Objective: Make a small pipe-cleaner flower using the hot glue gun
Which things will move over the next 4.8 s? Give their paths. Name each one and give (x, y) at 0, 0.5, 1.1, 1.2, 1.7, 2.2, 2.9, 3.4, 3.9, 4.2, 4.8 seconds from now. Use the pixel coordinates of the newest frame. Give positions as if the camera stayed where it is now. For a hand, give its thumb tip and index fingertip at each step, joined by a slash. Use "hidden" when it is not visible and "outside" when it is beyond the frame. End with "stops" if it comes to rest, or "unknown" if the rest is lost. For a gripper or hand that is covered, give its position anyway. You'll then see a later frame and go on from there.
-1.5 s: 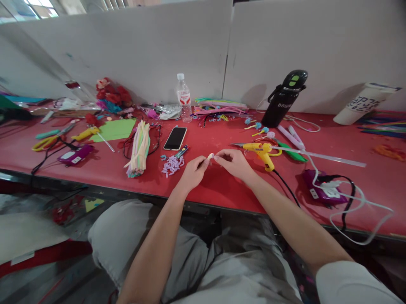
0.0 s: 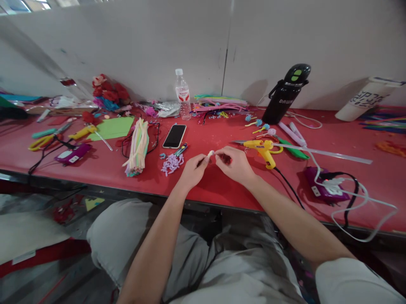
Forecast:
small pale pipe-cleaner flower: (211, 154) (211, 154) (206, 152) (205, 150) (173, 139) (178, 141) (199, 145) (214, 148) (210, 145) (213, 146) (210, 149)
yellow hot glue gun: (263, 149) (263, 149) (263, 149) (263, 149) (263, 149) (263, 149) (263, 149) (263, 149) (263, 149) (263, 147) (243, 153)
left hand: (210, 158)/(210, 165) (210, 158)/(210, 166) (206, 155)/(209, 159) (204, 153)/(206, 159) (172, 144)/(174, 148) (178, 145)/(181, 149) unknown
right hand: (218, 158)/(215, 158) (217, 158)/(213, 157) (218, 156)/(221, 158) (217, 157)/(219, 159) (191, 165)/(189, 164) (185, 163)/(185, 164) (219, 155)/(218, 153) (218, 151)/(218, 150) (236, 160)/(236, 151) (260, 158)/(270, 159) (234, 158)/(234, 164)

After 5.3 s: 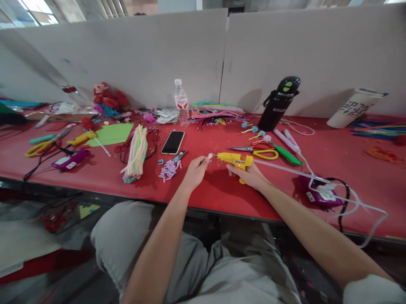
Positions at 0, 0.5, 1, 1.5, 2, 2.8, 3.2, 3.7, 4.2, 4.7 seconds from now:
yellow hot glue gun: (237, 160) (237, 160) (237, 161) (236, 161) (237, 161) (242, 156) stops
right hand: (228, 166)/(231, 173) (228, 166)/(233, 174) (227, 166)/(234, 174) (227, 167)/(233, 173) (227, 167)/(228, 169) (233, 161)/(234, 158) (240, 169)/(249, 165) (218, 167)/(217, 166) (216, 164)/(215, 166) (220, 161)/(219, 164)

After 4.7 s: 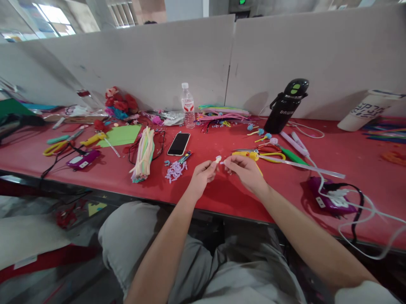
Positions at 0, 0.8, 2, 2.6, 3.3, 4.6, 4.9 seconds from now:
yellow hot glue gun: (251, 157) (251, 157) (251, 157) (251, 157) (250, 161) (243, 163) (243, 163)
right hand: (226, 162)/(225, 166) (227, 161)/(227, 164) (226, 163)/(226, 160) (230, 160)/(228, 160) (249, 171)/(263, 174) (238, 171)/(243, 178) (238, 171)/(243, 178)

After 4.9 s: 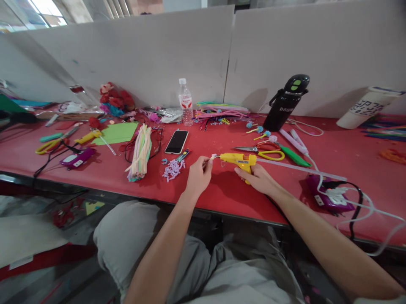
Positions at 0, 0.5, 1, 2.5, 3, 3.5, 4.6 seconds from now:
small pale pipe-cleaner flower: (214, 156) (214, 156) (214, 157) (217, 150) (213, 150) (197, 143) (215, 157)
yellow hot glue gun: (242, 161) (241, 161) (242, 161) (254, 160) stops
left hand: (213, 161)/(212, 164) (213, 161)/(212, 164) (213, 161)/(212, 165) (213, 157)/(214, 159) (210, 157)/(211, 159) (196, 151)/(198, 154) (213, 162)/(212, 165)
right hand: (236, 170)/(241, 176) (236, 170)/(241, 176) (236, 169)/(240, 175) (209, 181)/(204, 181) (214, 158)/(213, 158) unknown

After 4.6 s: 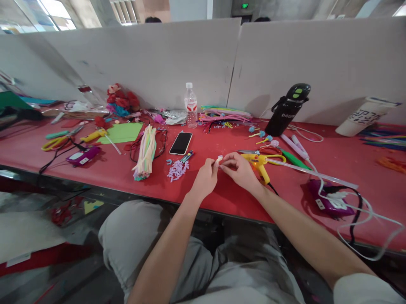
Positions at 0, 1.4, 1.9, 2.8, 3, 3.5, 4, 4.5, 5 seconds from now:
right hand: (221, 166)/(224, 161) (229, 161)/(228, 163) (227, 161)/(226, 163) (227, 165)/(221, 162) (228, 165)/(222, 162) (231, 161)/(230, 159) (227, 165)/(228, 164) (229, 162)/(229, 163) (230, 166)/(224, 159)

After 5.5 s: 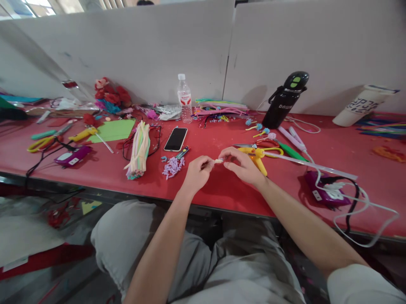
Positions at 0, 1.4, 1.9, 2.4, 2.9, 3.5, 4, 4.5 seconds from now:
small pale pipe-cleaner flower: (219, 161) (215, 153) (211, 153) (213, 155) stops
yellow hot glue gun: (257, 155) (257, 155) (244, 154) (245, 161) stops
left hand: (213, 163)/(214, 168) (211, 158)/(211, 162) (209, 157)/(209, 161) (211, 159)/(211, 163) stops
right hand: (226, 164)/(221, 160) (242, 193)/(265, 195) (241, 162)/(241, 159) (234, 166)/(236, 172) (232, 167)/(229, 166) stops

